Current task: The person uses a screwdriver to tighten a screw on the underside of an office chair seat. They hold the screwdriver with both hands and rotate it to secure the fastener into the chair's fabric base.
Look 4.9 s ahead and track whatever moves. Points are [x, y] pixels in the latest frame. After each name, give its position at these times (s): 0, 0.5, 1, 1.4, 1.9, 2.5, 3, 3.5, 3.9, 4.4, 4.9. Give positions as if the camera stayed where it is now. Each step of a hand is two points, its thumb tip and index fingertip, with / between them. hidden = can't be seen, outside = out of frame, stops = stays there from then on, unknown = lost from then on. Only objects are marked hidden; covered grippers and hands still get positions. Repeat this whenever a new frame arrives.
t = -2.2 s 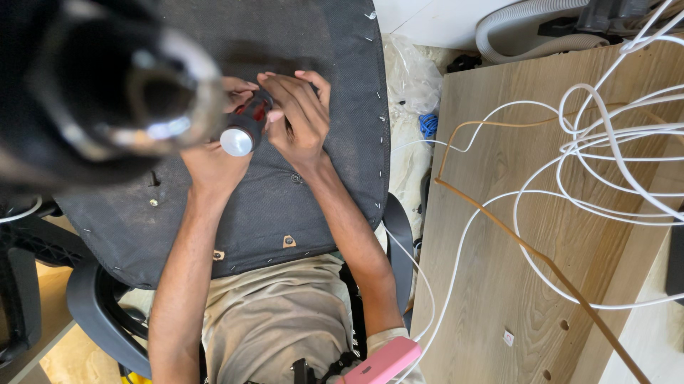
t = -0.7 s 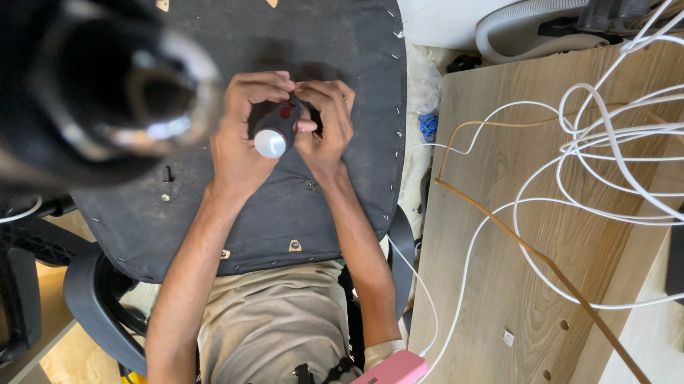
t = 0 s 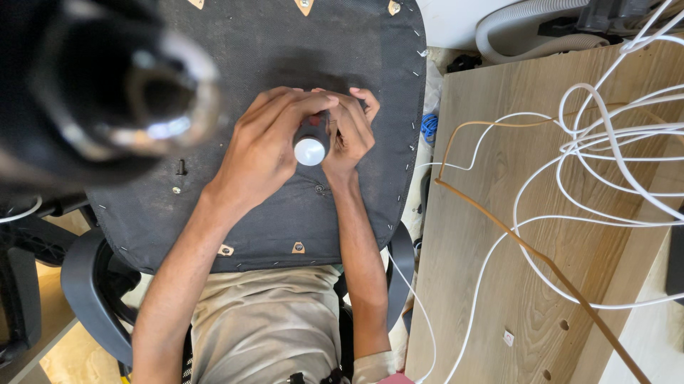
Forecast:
red and black screwdriver: [311, 137] [349, 135] [341, 127] [358, 131] [358, 147] [353, 145] [371, 144] [343, 136] [330, 142] [271, 134] [301, 139]
black fabric office chair seat: [260, 121] [256, 120] [258, 121] [263, 122] [267, 121] [270, 122] [264, 122] [256, 122] [250, 123] [243, 122] [249, 123]
left hand: [308, 129]/[325, 100] [327, 128]/[342, 93] [323, 118]/[331, 95] [343, 139]/[347, 99] [338, 136]/[346, 115] [337, 139]/[348, 115] [343, 139]/[357, 112] [330, 133]/[325, 103] [309, 140]/[340, 96] [322, 136]/[282, 100] [319, 132]/[318, 105]
right hand: [326, 106]/[318, 97] [312, 114]/[319, 100] [320, 113]/[335, 100] [321, 115]/[342, 101] [334, 119]/[342, 105] [323, 117]/[337, 103] [338, 122]/[345, 110] [308, 119]/[325, 96] [294, 124]/[316, 113] [297, 105]/[297, 96] [314, 107]/[304, 93]

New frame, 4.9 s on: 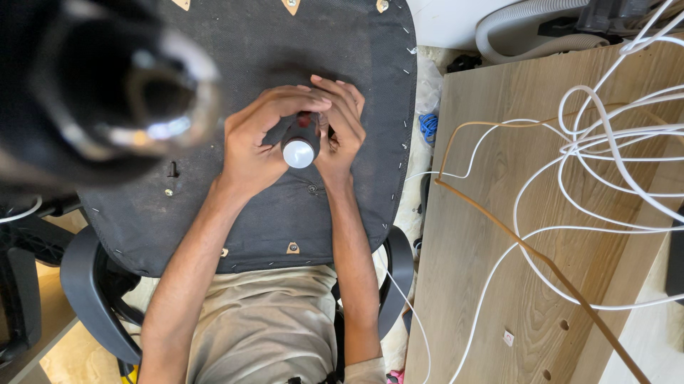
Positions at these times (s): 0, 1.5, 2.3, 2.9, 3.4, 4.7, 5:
red and black screwdriver: [301, 138] [325, 146] [365, 153] [406, 151] [411, 108] [420, 92] [419, 91]
left hand: [320, 131]/[319, 104] [312, 130]/[322, 108] [311, 111]/[314, 83] [321, 107]/[321, 82] [319, 107]/[314, 78] [319, 98]/[319, 91] [316, 103]/[323, 91]
right hand: [315, 106]/[305, 92] [308, 117]/[308, 100] [326, 106]/[319, 101] [355, 109]/[354, 98] [342, 104]/[347, 101] stops

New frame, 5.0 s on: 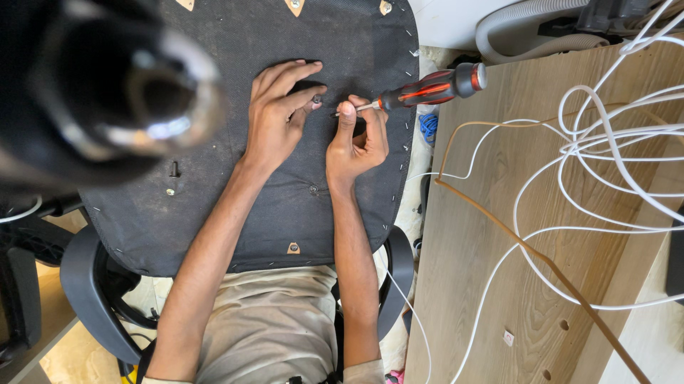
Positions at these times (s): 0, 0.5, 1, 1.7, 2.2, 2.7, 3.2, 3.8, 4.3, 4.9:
red and black screwdriver: [419, 92] [421, 93] [415, 91] [366, 57] [333, 36] [340, 38] [344, 36] [377, 50] [419, 84] [405, 77]
black fabric office chair seat: [252, 122] [252, 122] [249, 122] [228, 124] [220, 125] [222, 125] [222, 126] [233, 124] [252, 121] [240, 122]
black metal screw: [317, 99] [317, 98] [312, 97] [276, 83] [256, 77] [258, 77] [260, 75] [284, 80] [316, 97] [298, 91]
left hand: [316, 103]/[323, 91] [313, 104]/[320, 93] [309, 98]/[316, 93] [280, 87]/[286, 69] [261, 82]/[263, 72] [263, 81]/[266, 70] [269, 78]/[258, 71] [284, 80]/[290, 79] [321, 103]/[324, 79] [301, 96]/[306, 77]
right hand: [346, 103]/[350, 98] [347, 103]/[350, 99] [342, 101]/[347, 94] [301, 80]/[307, 75] [279, 71]/[287, 63] [281, 72]/[287, 63] [281, 72]/[289, 61] [308, 79]/[315, 70] [344, 98]/[350, 90] [330, 91]/[335, 83]

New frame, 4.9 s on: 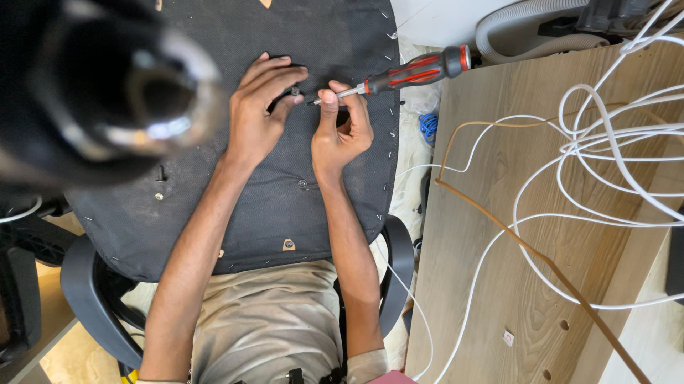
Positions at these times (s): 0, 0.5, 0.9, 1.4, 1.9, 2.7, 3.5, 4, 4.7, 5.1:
red and black screwdriver: [403, 77] [368, 51] [332, 28] [341, 29] [342, 29] [341, 28] [351, 39] [358, 85] [297, 87] [231, 99]
black fabric office chair seat: [237, 123] [223, 125] [212, 128] [216, 124] [216, 124] [216, 124] [221, 125] [238, 124] [257, 122] [264, 122]
black metal screw: [295, 91] [270, 80] [250, 69] [254, 68] [255, 68] [252, 62] hidden hidden hidden hidden
left hand: [298, 96]/[304, 77] [262, 78]/[271, 75] [229, 75]/[232, 59] [258, 80]/[244, 68] [260, 77]/[250, 64] [250, 73]/[232, 52] [252, 119]/[255, 103] [277, 150]/[278, 138] [167, 99]/[158, 85] [158, 102]/[152, 88]
right hand: [327, 91]/[333, 83] [298, 76]/[304, 69] [271, 64]/[277, 51] [274, 59]/[283, 48] [276, 63]/[284, 53] [276, 65]/[284, 52] [282, 70]/[290, 59] [288, 100]/[293, 91] [243, 109]/[248, 100] [224, 116]/[219, 116]

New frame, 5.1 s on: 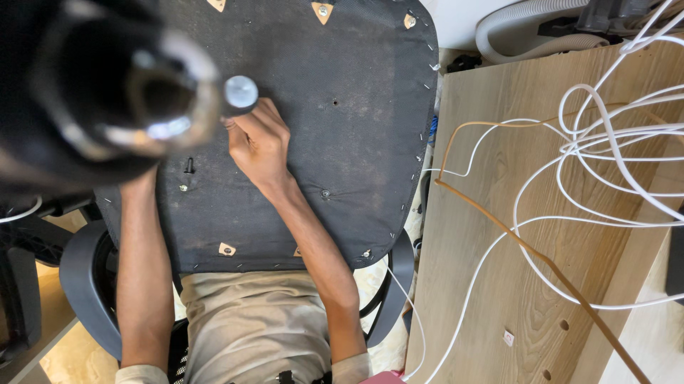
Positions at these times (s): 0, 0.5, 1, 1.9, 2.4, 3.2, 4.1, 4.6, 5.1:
red and black screwdriver: [236, 98] hidden hidden hidden hidden hidden hidden [211, 127] hidden
black fabric office chair seat: [268, 122] [279, 123] [278, 122] [278, 122] [289, 125] [305, 132] stops
left hand: [164, 101]/[158, 87] [170, 98]/[164, 85] [169, 92]/[163, 77] [157, 91]/[154, 74] [171, 99]/[168, 80] [205, 111]/[202, 86] [212, 117]/[210, 89] [212, 121]/[211, 93] [205, 114]/[204, 84]
right hand: [229, 115]/[225, 115] [191, 106]/[197, 91] [180, 107]/[190, 86] [182, 113]/[189, 92] [196, 108]/[196, 88] [229, 99]/[216, 84] [244, 98]/[223, 84] [235, 97]/[221, 83] [228, 91]/[215, 75]

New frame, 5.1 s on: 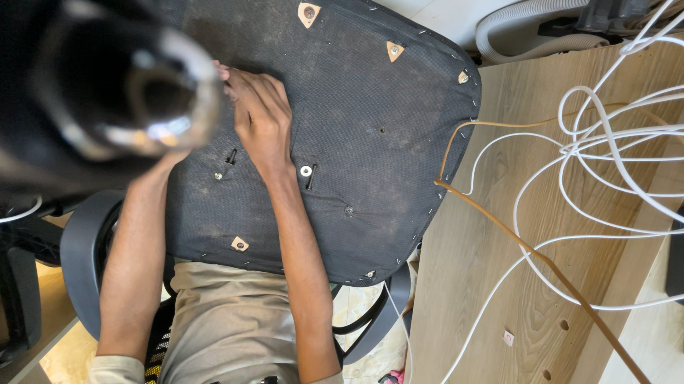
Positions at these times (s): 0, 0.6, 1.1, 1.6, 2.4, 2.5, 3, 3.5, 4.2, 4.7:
right hand: [237, 85]/[226, 69] [249, 93]/[233, 87] [232, 94]/[229, 79] [250, 95]/[235, 81] [250, 93]/[234, 89] [252, 95]/[229, 76] [247, 97]/[234, 83] [231, 91]/[228, 78] [236, 92]/[230, 75] [250, 93]/[234, 81]

